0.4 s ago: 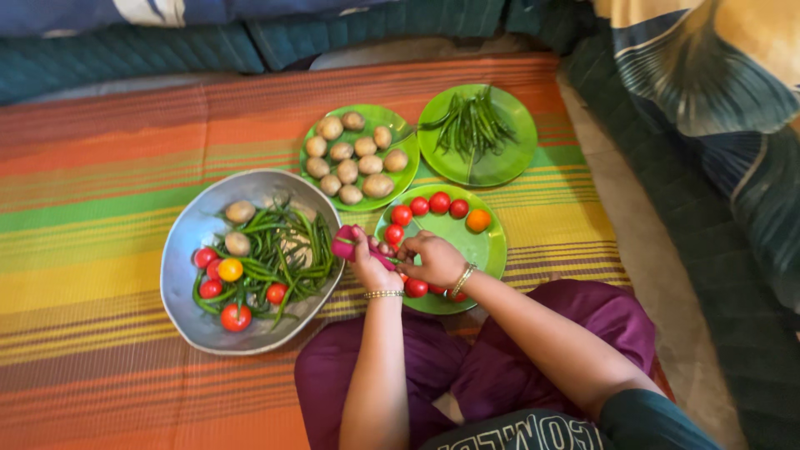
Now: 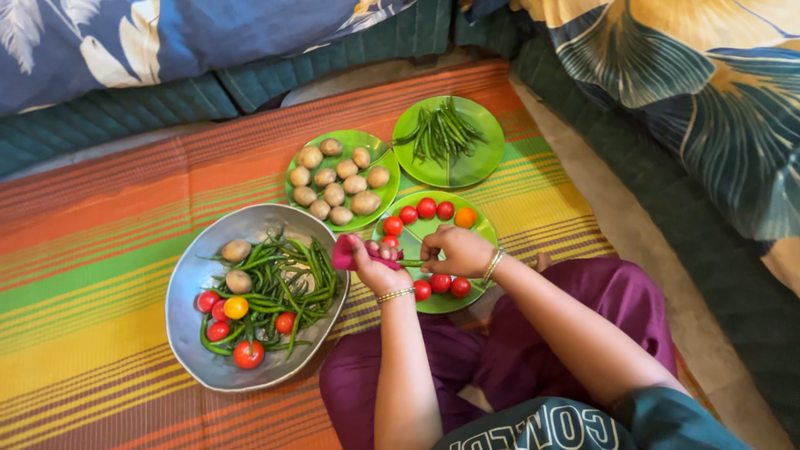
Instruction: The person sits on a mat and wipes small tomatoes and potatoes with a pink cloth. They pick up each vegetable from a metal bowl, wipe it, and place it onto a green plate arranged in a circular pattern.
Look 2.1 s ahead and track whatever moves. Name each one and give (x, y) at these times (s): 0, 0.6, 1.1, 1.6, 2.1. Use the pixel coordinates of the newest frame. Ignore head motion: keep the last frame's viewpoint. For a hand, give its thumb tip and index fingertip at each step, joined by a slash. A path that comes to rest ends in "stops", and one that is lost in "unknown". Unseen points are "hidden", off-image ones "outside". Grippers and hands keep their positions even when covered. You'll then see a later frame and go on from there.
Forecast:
pink cloth: (355, 254) (441, 247) (397, 256) (377, 253) (371, 253)
green chili: (402, 262) (416, 217) (415, 259) (459, 151) (460, 133)
left hand: (348, 240)/(362, 243) (423, 229)/(426, 219) (384, 238)/(392, 242) (342, 238)/(353, 244) (350, 238)/(359, 244)
right hand: (426, 272)/(429, 261) (443, 230)/(439, 212) (431, 264)/(432, 255) (468, 162)/(464, 161) (460, 137)/(468, 140)

